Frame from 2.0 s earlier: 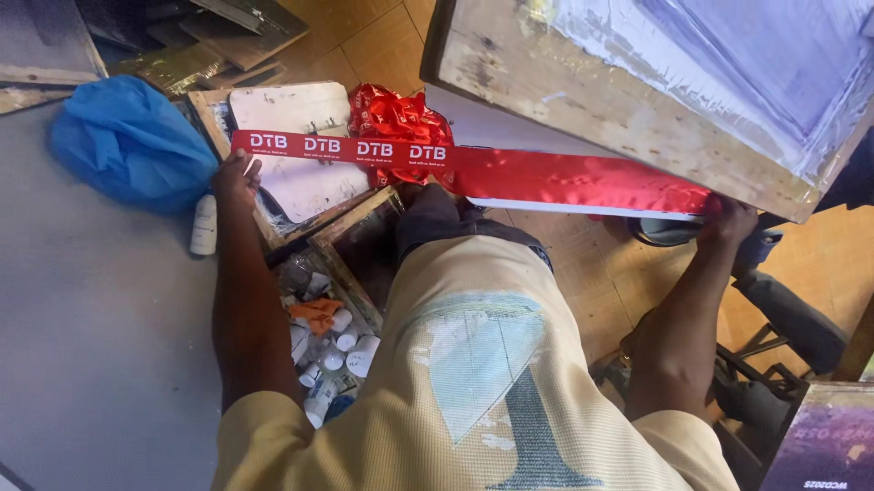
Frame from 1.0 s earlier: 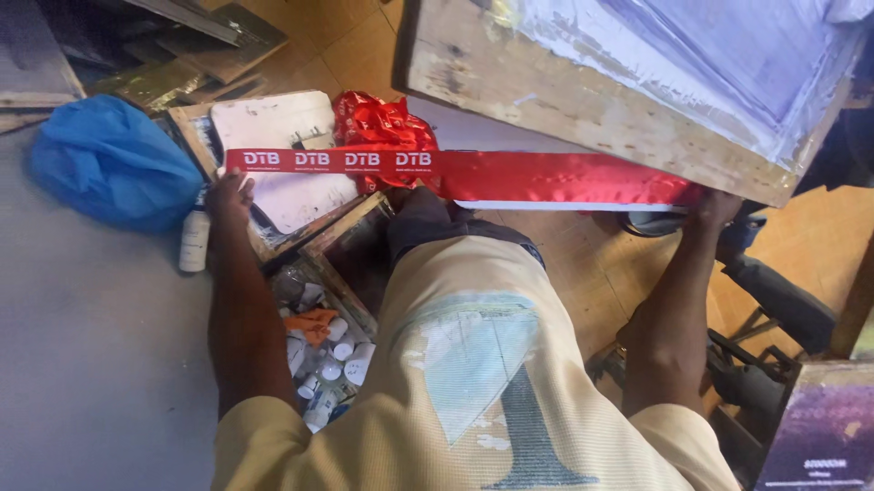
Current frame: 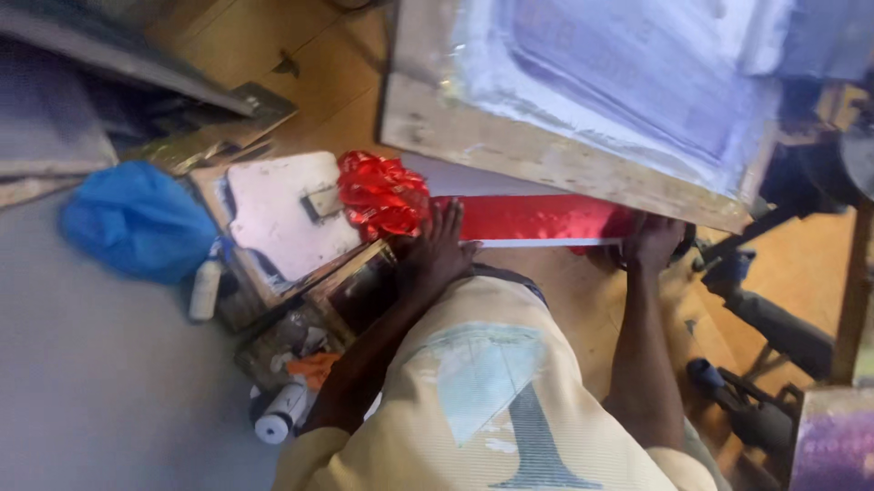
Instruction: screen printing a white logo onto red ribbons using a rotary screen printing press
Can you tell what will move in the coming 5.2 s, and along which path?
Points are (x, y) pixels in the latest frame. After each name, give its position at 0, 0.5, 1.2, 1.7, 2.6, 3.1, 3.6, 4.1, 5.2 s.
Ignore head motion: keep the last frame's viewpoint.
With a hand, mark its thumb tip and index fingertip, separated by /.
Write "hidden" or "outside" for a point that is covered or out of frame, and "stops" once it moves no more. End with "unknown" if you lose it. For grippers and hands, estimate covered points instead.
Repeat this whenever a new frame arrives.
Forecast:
wooden screen printing frame: (601, 75) (601, 75) (607, 99) (584, 160) (541, 161) (537, 149) (543, 161) (544, 164) (541, 168)
small dark squeegee: (813, 38) (813, 38) (813, 38) (813, 38) (648, 154) (617, 201) (645, 198) (397, 181) (392, 190)
left hand: (482, 242)/(461, 205) (493, 242)/(469, 205) (479, 249)/(458, 219) (397, 237)/(378, 238) (399, 217)/(405, 222) (402, 208)/(408, 216) (402, 210)/(409, 218) (402, 210)/(405, 220) (389, 209)/(400, 222)
right hand: (635, 211)/(649, 204) (583, 232)/(601, 244) (618, 249)/(643, 230) (598, 341)/(605, 317) (643, 167)/(655, 156) (631, 220)/(640, 209) (648, 217)/(664, 207) (431, 207)/(438, 195) (443, 224)/(450, 215)

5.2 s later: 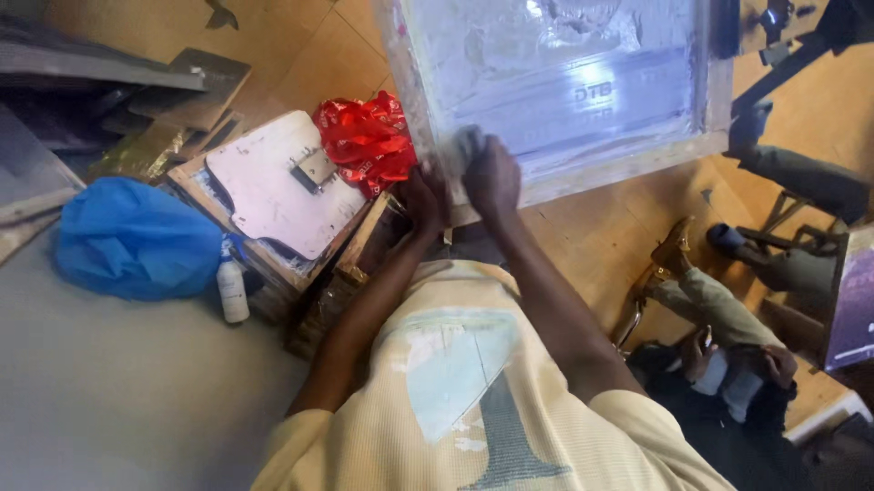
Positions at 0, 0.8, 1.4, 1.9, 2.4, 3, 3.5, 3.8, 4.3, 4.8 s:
wooden screen printing frame: (563, 68) (557, 60) (558, 66) (547, 54) (549, 48) (658, 36) (710, 2) stops
small dark squeegee: (467, 145) (598, 88) (469, 87) outside outside outside outside hidden hidden hidden
red satin ribbon: (641, 156) (641, 156) (641, 156) (641, 156) (641, 156) (641, 156) (641, 156) (641, 156) (641, 156) (639, 125)
left hand: (418, 170)/(431, 180) (425, 164)/(429, 171) (428, 164)/(425, 170) (423, 160)/(425, 171) (432, 173)/(433, 192) (449, 176)/(461, 198) (470, 179)/(476, 181) (472, 174)/(472, 174) (463, 174)/(464, 170) (465, 169)/(465, 164)
right hand: (481, 166)/(483, 154) (600, 122)/(611, 114) (488, 126)/(498, 114) (684, 3)/outside (570, 109)/(569, 91) (519, 306)/(493, 310) (556, 263)/(558, 300) (566, 178)/(566, 176) (736, 80)/(704, 71) (720, 87)/(724, 106)

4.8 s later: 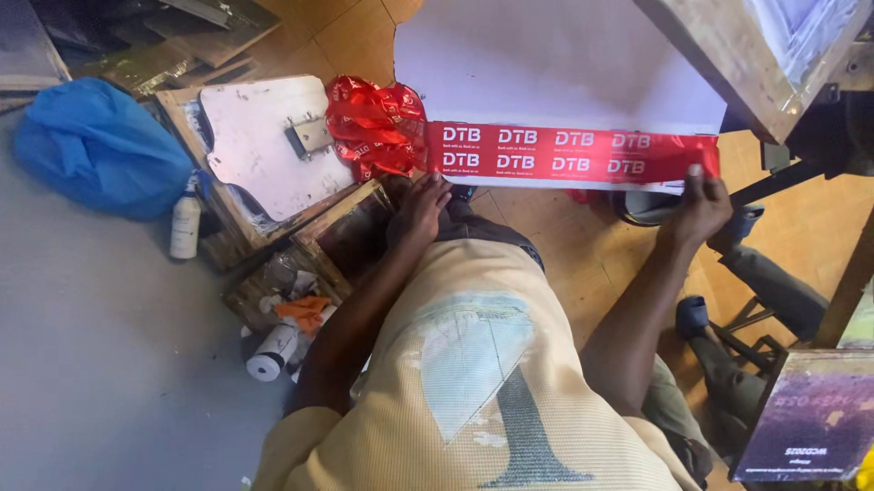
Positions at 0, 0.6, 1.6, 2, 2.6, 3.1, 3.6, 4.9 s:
red satin ribbon: (571, 166) (579, 177) (531, 160) (537, 163) (538, 159) (542, 159) (538, 159) (568, 172)
left hand: (436, 172)/(441, 168) (371, 154)/(365, 153) (233, 157)/(239, 155) (230, 158)/(237, 158) (234, 143)/(233, 150) (240, 148)/(236, 148) (233, 145)/(236, 148) (429, 139)/(424, 141)
right hand: (693, 166)/(692, 186) (793, 197)/(793, 181) (688, 167)/(694, 173) (691, 166)/(699, 184) (693, 162)/(697, 181) (693, 163)/(702, 182) (693, 163)/(702, 181) (710, 147)/(715, 155)

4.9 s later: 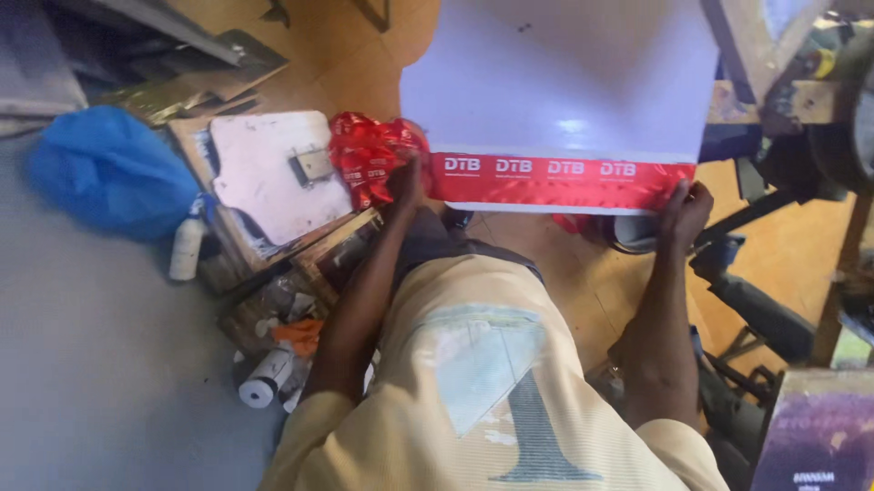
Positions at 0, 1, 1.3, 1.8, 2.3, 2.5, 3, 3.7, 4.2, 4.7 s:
red satin ribbon: (560, 169) (562, 166) (562, 166) (561, 169) (562, 168) (571, 184) (510, 169) (474, 164) (483, 165) (476, 166)
left hand: (422, 168)/(418, 169) (438, 177)/(432, 177) (437, 178)/(431, 175) (436, 174)/(428, 172) (435, 173)/(436, 178) (434, 175)/(436, 180) (281, 168)/(283, 168) (220, 165)/(221, 161) (225, 164)/(223, 162) (226, 164)/(229, 166)
right hand: (685, 178)/(691, 186) (732, 172)/(730, 174) (714, 178)/(720, 169) (694, 183)/(701, 195) (668, 208)/(677, 217) (730, 255)/(734, 227) (719, 183)/(723, 187) (680, 177)/(687, 176) (679, 177)/(687, 194) (681, 177)/(686, 200)

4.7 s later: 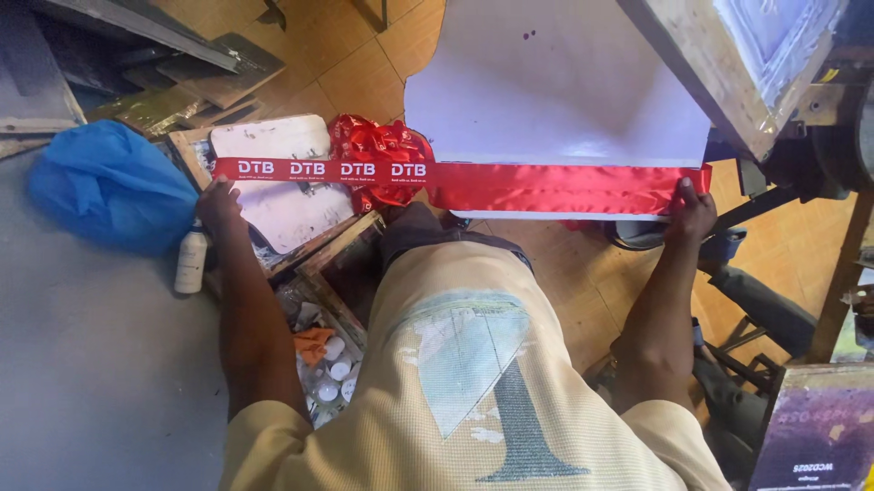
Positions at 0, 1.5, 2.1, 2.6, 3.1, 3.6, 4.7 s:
wooden screen printing frame: (751, 55) (751, 55) (751, 55) outside outside (613, 112) (549, 120)
small dark squeegee: hidden hidden outside outside outside outside (640, 181)
red satin ribbon: (478, 176) (586, 179) (586, 179) (586, 179) hidden hidden hidden
left hand: (223, 177)/(226, 178) (483, 215)/(483, 185) (469, 205)/(450, 172) (470, 198)/(469, 183) (434, 192)/(439, 206) (403, 240)/(409, 250) (406, 215)/(405, 215)
right hand: (684, 176)/(689, 199) (496, 205)/(499, 187) (682, 159)/(659, 143) (712, 141)/(681, 170) (624, 230)/(624, 230) (733, 191)/(725, 206) (635, 186)/(641, 173)

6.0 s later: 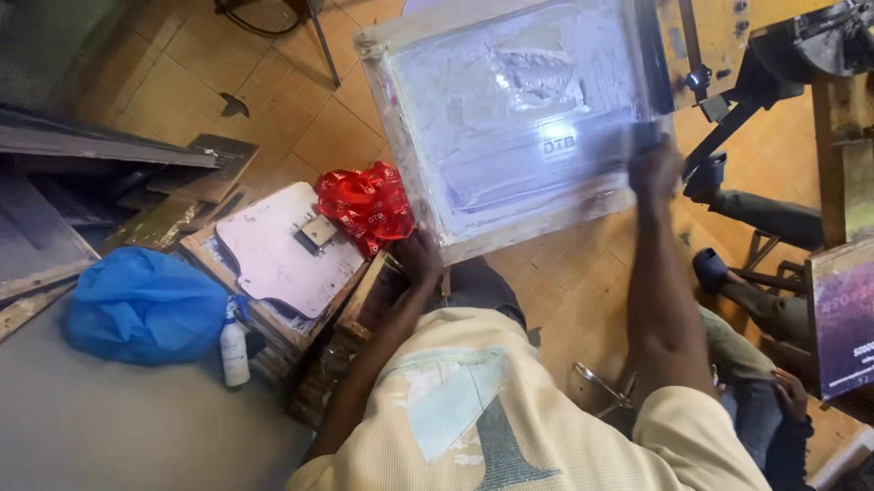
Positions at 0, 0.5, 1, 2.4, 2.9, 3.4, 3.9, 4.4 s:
wooden screen printing frame: (516, 116) (525, 119) (520, 121) (526, 121) (524, 116) (558, 98) (690, 73) (650, 77)
small dark squeegee: (639, 139) (503, 182) (598, 137) (598, 109) (647, 70) outside stops
left hand: (423, 223)/(427, 239) (424, 227)/(429, 240) (420, 227)/(427, 237) (422, 230)/(427, 244) (420, 230)/(426, 250) (439, 242)/(442, 247) (465, 225)/(467, 243) (467, 229)/(466, 230)
right hand: (634, 154)/(644, 152) (510, 201)/(515, 188) (599, 152)/(603, 144) (592, 119)/(602, 109) (633, 69)/(672, 30) (473, 278)/(468, 264) (551, 327)/(549, 309) (561, 303)/(569, 303)

